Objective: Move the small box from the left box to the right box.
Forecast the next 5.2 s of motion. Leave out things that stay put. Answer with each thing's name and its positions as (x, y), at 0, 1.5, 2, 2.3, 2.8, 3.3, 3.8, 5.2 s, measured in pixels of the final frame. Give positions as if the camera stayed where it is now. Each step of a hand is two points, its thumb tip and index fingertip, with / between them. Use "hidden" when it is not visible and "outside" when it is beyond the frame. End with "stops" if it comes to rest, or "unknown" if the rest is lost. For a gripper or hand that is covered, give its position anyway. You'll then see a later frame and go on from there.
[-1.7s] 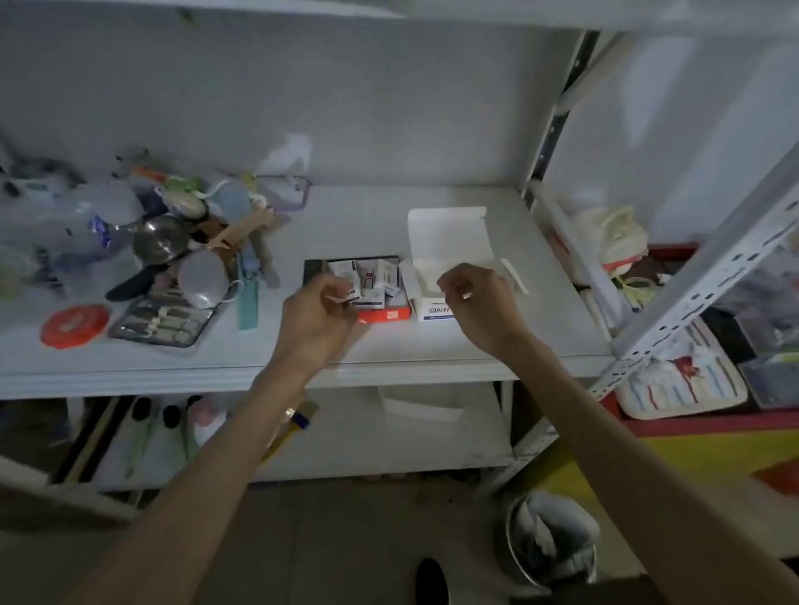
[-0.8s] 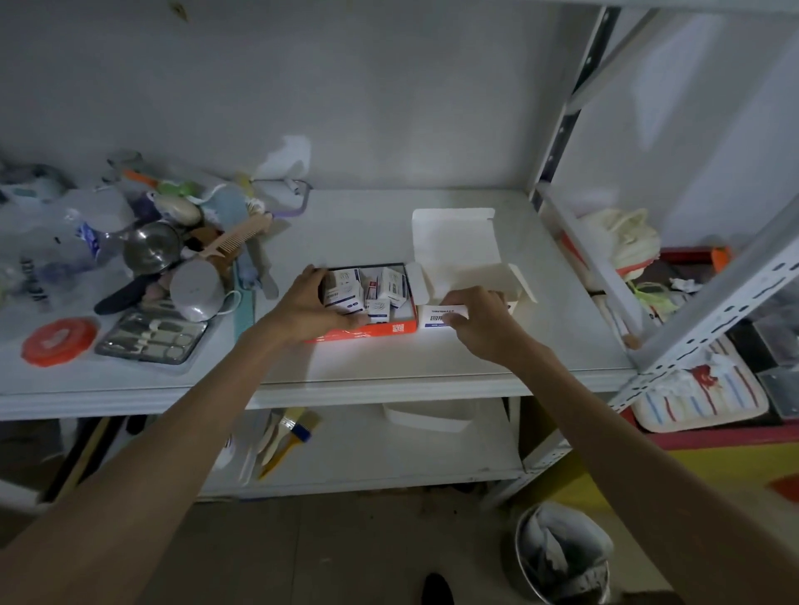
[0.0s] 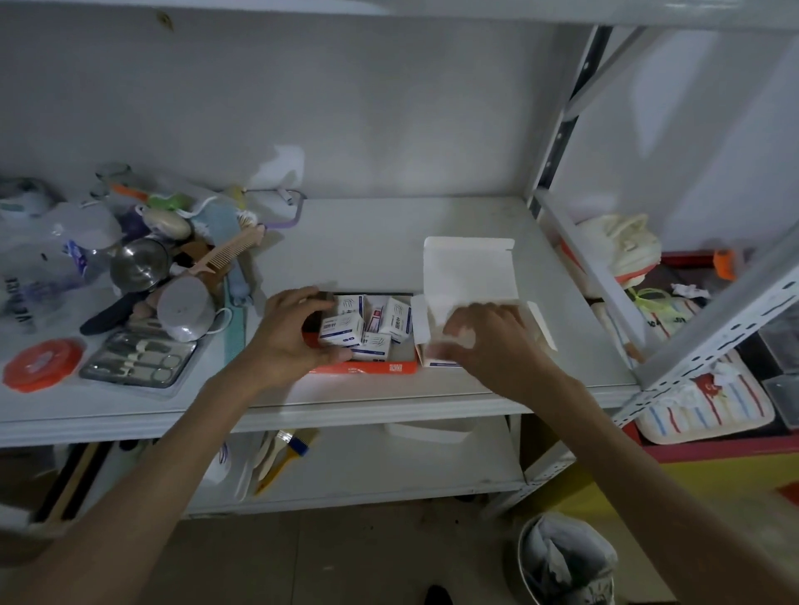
small white and blue box: (341, 329) (452, 327) (445, 335) stops
small white and blue box: (396, 318) (403, 311) (400, 284) (441, 276) (476, 295) (490, 330) (485, 342) (471, 329)
small white and blue box: (371, 346) (371, 346) (371, 346) (371, 346) (371, 346) (371, 346) (376, 341) (449, 293)
left hand: (352, 354)/(337, 303) (415, 314)/(397, 316) (399, 272)/(396, 262) (443, 264)/(439, 256) (483, 280)/(480, 275) (370, 317)/(370, 316) (374, 362)/(377, 334) (440, 316)/(452, 280)
right hand: (424, 343)/(444, 333) (449, 350)/(441, 336) (461, 342)/(441, 334) (466, 337)/(443, 337) (480, 277)/(479, 289) (483, 329)/(486, 322) (474, 340)/(495, 336) (456, 294)/(464, 288)

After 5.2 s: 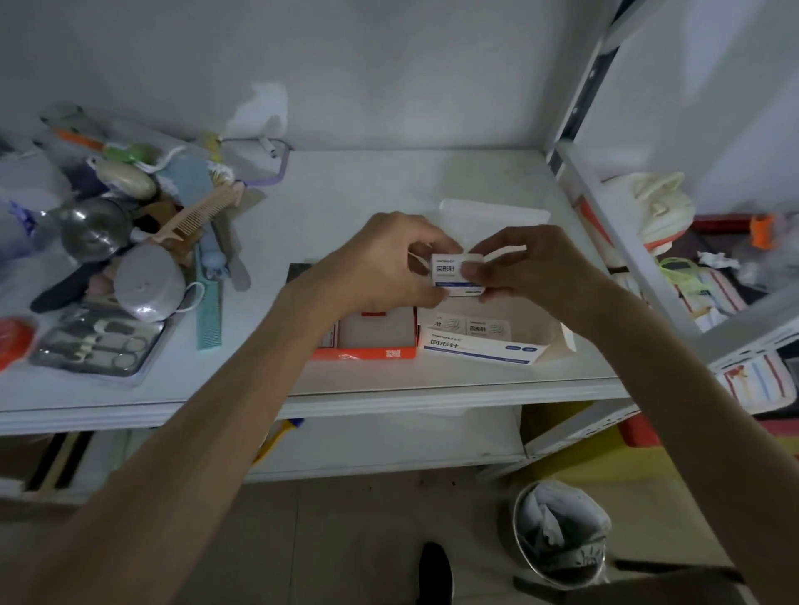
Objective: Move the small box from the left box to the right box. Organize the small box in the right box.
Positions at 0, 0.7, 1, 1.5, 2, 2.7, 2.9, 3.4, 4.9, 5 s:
red and black cardboard box: (356, 322) (356, 322) (356, 322) (356, 322) (356, 322) (356, 322) (356, 322) (356, 322) (338, 288) (340, 291)
white carton with open lid: (489, 318) (489, 318) (489, 318) (489, 318) (489, 318) (489, 318) (472, 297) (474, 298) (480, 288) (480, 288)
small white and blue box: (457, 273) (448, 296) (445, 295) stops
small white and blue box: (341, 282) (341, 282) (350, 281) (371, 248) (495, 260) (483, 286) (483, 286) (477, 293) (482, 285) (482, 285)
small red and white box: (372, 295) (372, 295) (372, 295) (372, 295) (372, 295) (372, 295) (372, 295) (368, 286) (333, 300) (351, 304)
small red and white box: (328, 336) (328, 336) (328, 336) (328, 336) hidden hidden hidden hidden (298, 297) (323, 304)
left hand: (444, 300)/(461, 256) (357, 301)/(342, 272) (378, 302)/(347, 274) (380, 275)/(376, 216) (417, 266)/(428, 228) (393, 306)/(366, 290) (396, 301)/(366, 289) (386, 302)/(370, 292) (338, 340)/(321, 300) (336, 343)/(320, 300)
right hand: (465, 273)/(474, 264) (450, 286)/(460, 299) (458, 283)/(457, 301) (470, 256)/(458, 263) (491, 252)/(495, 263) (489, 279)/(497, 292) (490, 275)/(499, 284) (477, 285)/(491, 297) (357, 289)/(349, 277) (384, 258)/(364, 242)

